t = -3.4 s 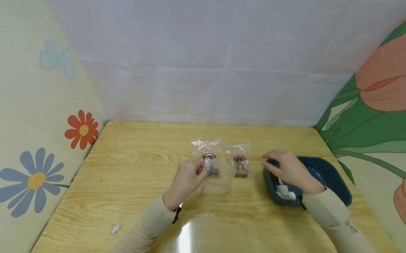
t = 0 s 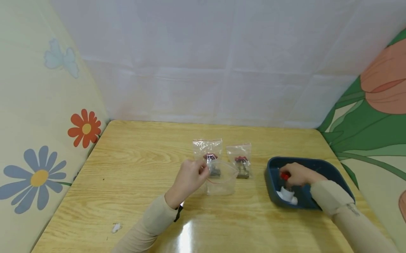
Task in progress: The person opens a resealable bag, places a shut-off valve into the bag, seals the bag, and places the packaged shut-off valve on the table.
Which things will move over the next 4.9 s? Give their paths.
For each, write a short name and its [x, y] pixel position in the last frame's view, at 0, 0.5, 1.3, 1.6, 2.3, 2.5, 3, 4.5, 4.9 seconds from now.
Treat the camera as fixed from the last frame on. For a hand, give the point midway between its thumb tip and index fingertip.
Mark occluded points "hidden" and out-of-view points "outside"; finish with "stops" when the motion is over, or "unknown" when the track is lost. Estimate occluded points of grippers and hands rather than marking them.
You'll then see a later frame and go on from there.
white shut-off valve with red handwheel: [287, 188] [290, 183] [287, 171] [280, 165] [250, 157] [241, 157] [225, 159] [219, 172] [219, 174]
right hand: [287, 184] [293, 180] [289, 167] [282, 161] [254, 151] [245, 151] [230, 153] [216, 173] [216, 174]

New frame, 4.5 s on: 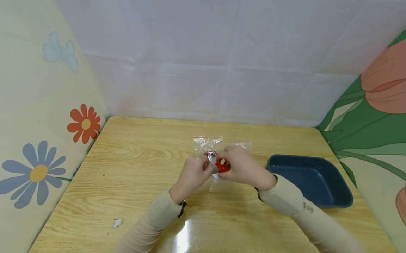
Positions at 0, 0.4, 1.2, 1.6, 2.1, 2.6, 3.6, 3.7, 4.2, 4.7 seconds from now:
white shut-off valve with red handwheel: [222, 169] [222, 172] [220, 177] [220, 177] [221, 178] stops
right hand: [219, 170] [218, 172] [219, 180] [219, 181] [222, 181] [222, 182] [226, 179] [227, 178] [238, 173] [246, 169]

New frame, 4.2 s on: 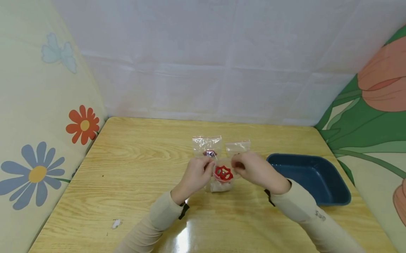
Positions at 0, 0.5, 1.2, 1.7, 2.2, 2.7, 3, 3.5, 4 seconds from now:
left hand: [216, 166] [216, 166] [217, 167] [214, 167] [212, 171] [217, 175] [215, 173] [212, 170] [209, 167]
right hand: [236, 172] [244, 168] [234, 173] [237, 175] [236, 175] [236, 177] [236, 174] [241, 171] [243, 169]

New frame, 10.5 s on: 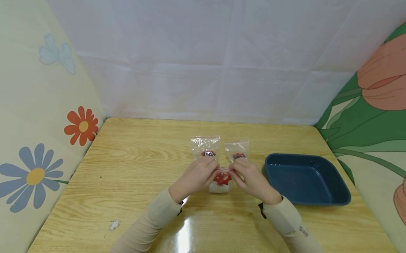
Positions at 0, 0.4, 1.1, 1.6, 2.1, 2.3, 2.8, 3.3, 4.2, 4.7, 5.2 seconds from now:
white shut-off valve with red handwheel: [221, 181] [221, 181] [221, 181] [221, 182] [221, 182] [220, 182] [220, 182] [221, 182] [215, 182] [199, 172] [180, 161]
clear resealable plastic bag: [221, 179] [221, 179] [221, 179] [221, 180] [221, 180] [220, 180] [220, 180] [221, 180] [216, 178] [199, 167] [180, 154]
left hand: [220, 171] [220, 171] [222, 172] [224, 172] [221, 173] [219, 173] [218, 176] [218, 171] [214, 170] [195, 160] [177, 147]
right hand: [231, 174] [229, 174] [227, 174] [224, 174] [226, 174] [230, 175] [228, 177] [226, 177] [221, 172] [202, 158] [184, 148]

